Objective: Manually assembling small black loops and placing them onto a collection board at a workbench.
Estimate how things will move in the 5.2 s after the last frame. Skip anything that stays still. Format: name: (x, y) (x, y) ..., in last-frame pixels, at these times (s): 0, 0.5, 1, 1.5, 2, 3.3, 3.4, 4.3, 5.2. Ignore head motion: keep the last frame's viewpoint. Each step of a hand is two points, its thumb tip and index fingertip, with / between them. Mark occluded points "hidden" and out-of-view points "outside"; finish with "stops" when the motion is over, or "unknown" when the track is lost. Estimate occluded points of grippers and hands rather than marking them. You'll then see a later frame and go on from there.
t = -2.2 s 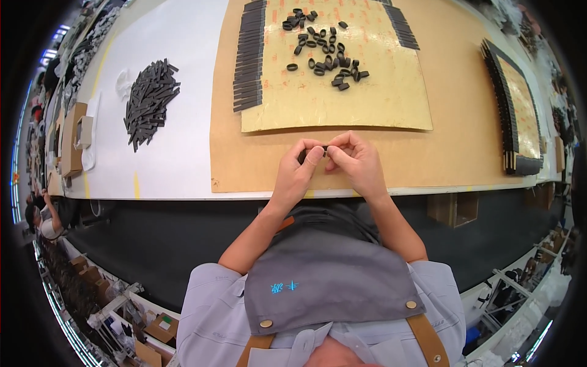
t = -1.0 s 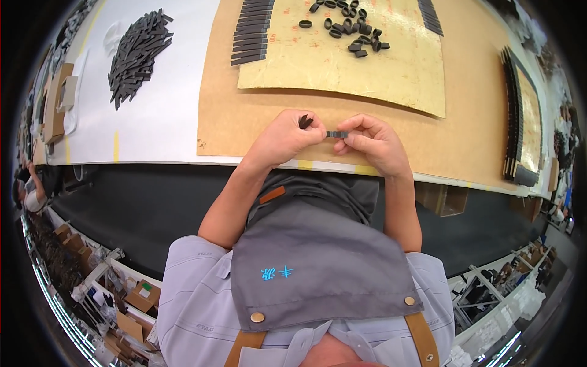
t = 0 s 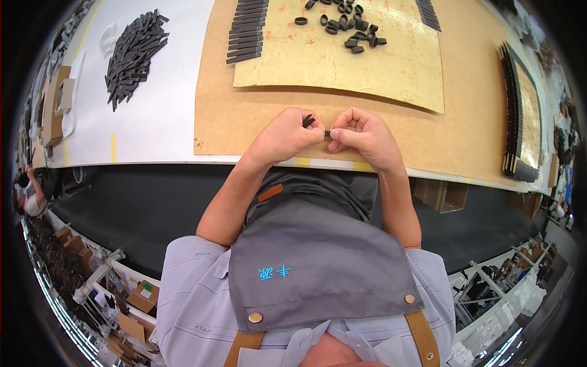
black strip loop: (327, 134) (328, 134) (327, 135) (324, 136) hidden hidden (356, 58) (357, 51) (357, 51)
small bunch of black strips: (308, 120) (308, 121) (309, 121) (308, 127) hidden (305, 101) (297, 92) (316, 108) (313, 104)
right hand: (334, 132)/(337, 129) (333, 132)/(337, 129) (333, 133)/(337, 130) (329, 135)/(330, 137) (329, 133)/(336, 146) (347, 101)/(353, 115) (353, 60)/(355, 73) (343, 98)/(342, 101) (343, 111)/(344, 109)

